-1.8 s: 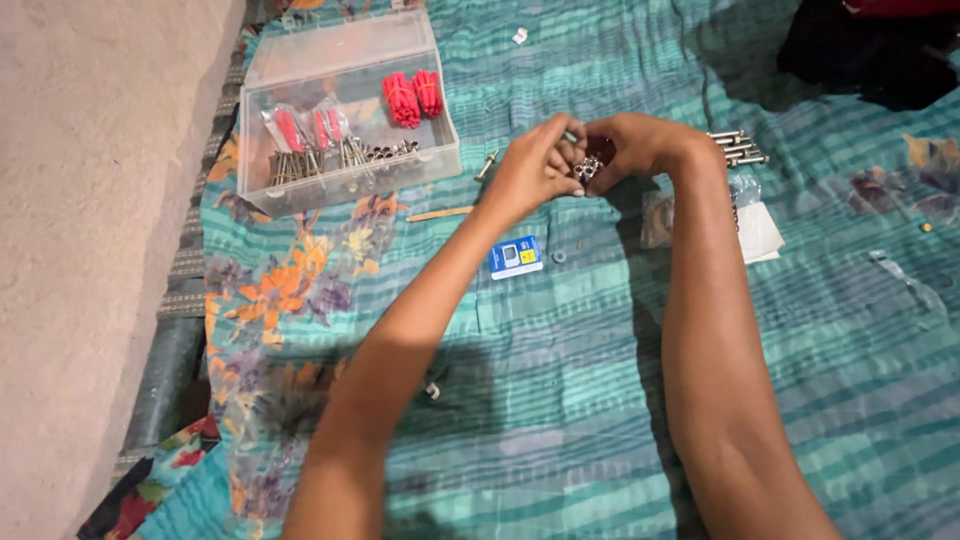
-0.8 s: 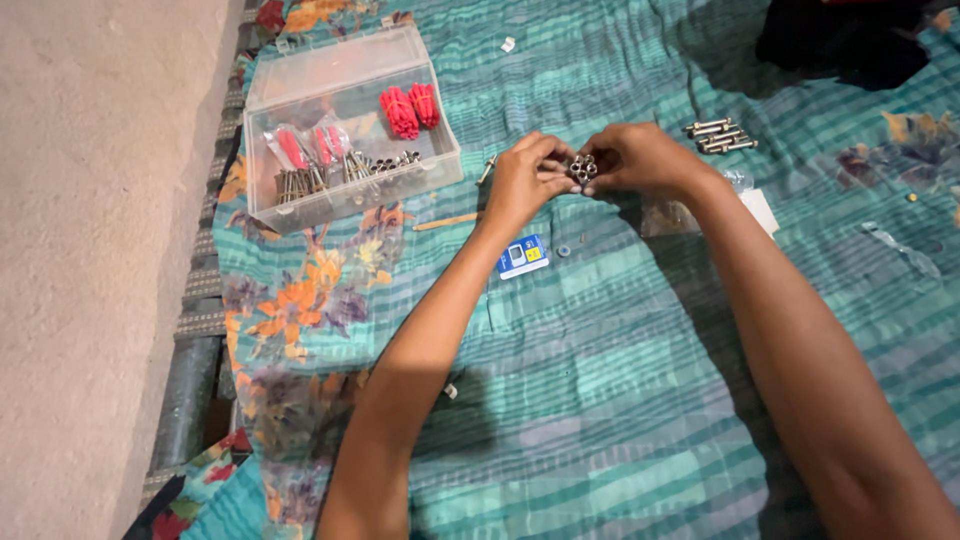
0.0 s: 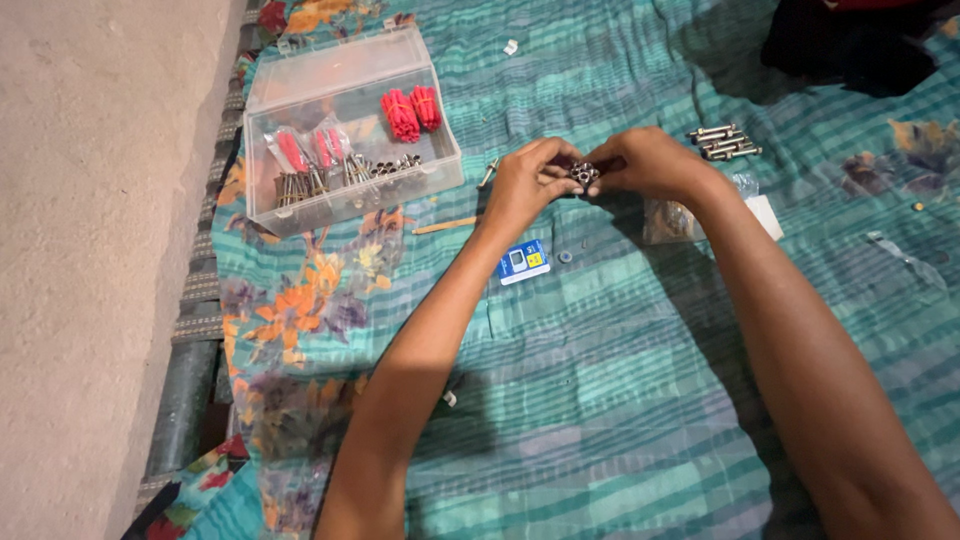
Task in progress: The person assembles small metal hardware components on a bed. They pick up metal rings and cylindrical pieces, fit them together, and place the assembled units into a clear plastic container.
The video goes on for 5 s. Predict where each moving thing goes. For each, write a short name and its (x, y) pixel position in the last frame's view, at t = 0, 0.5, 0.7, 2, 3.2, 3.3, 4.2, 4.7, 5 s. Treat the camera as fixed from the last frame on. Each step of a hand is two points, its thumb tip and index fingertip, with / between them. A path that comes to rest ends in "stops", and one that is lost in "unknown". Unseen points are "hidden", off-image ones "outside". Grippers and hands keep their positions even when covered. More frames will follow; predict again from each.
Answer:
clear plastic bag of rubber bands: (681, 219) (681, 219) (681, 219) (691, 218) (686, 137) (687, 131) (676, 122) stops
left hand: (577, 185)/(579, 157) (577, 188)/(580, 154) (578, 188)/(578, 150) (618, 215)/(612, 186) (656, 153)/(643, 103) (652, 146)/(637, 90) (649, 122)/(631, 65) (647, 111)/(659, 68) (654, 119)/(657, 75)
right hand: (594, 192)/(586, 165) (593, 198)/(593, 165) (604, 197)/(593, 158) (718, 182)/(700, 169) (716, 87)/(711, 77) (716, 81)/(713, 73) (692, 80)/(690, 80) (689, 104)/(694, 87) (702, 113)/(707, 93)

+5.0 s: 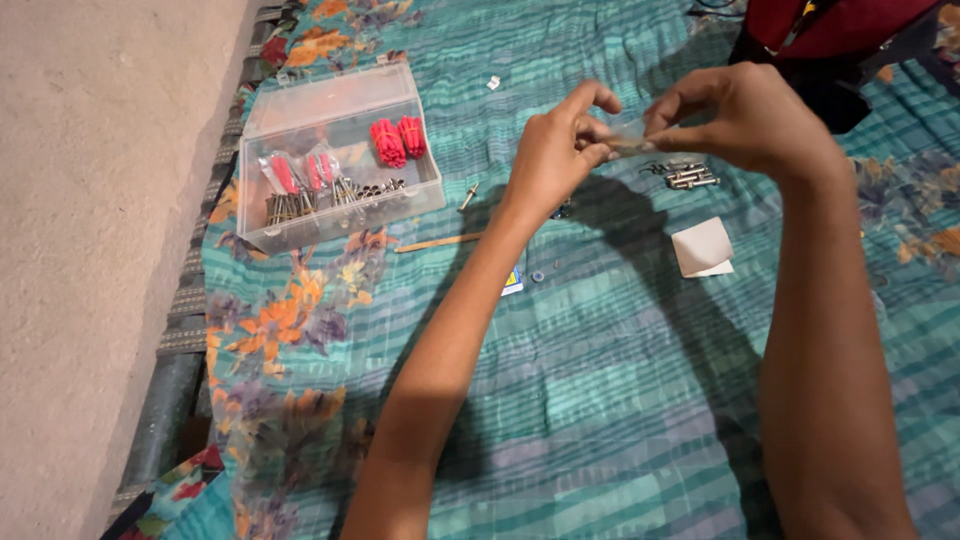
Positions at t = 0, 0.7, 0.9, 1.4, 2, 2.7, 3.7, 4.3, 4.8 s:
clear plastic bag of rubber bands: (630, 147) (661, 258) (643, 271) stops
yellow rubber band: hidden (682, 103) (638, 118) (572, 109) (605, 101) (607, 124) (576, 179) (554, 210) (552, 212)
left hand: (613, 147)/(613, 108) (617, 268)/(648, 238) (605, 173)/(597, 154) (535, 91)/(534, 95) (599, 118)/(599, 91) (595, 120)/(588, 100) (567, 188)/(560, 174) (540, 217)/(530, 201) (540, 220)/(534, 203)
right hand: (654, 142)/(659, 125) (696, 94)/(696, 91) (647, 107)/(651, 104) (608, 108)/(609, 98) (630, 87)/(662, 8) (614, 134)/(622, 14) (581, 168)/(593, 138) (578, 220)/(557, 176) (565, 220)/(554, 181)

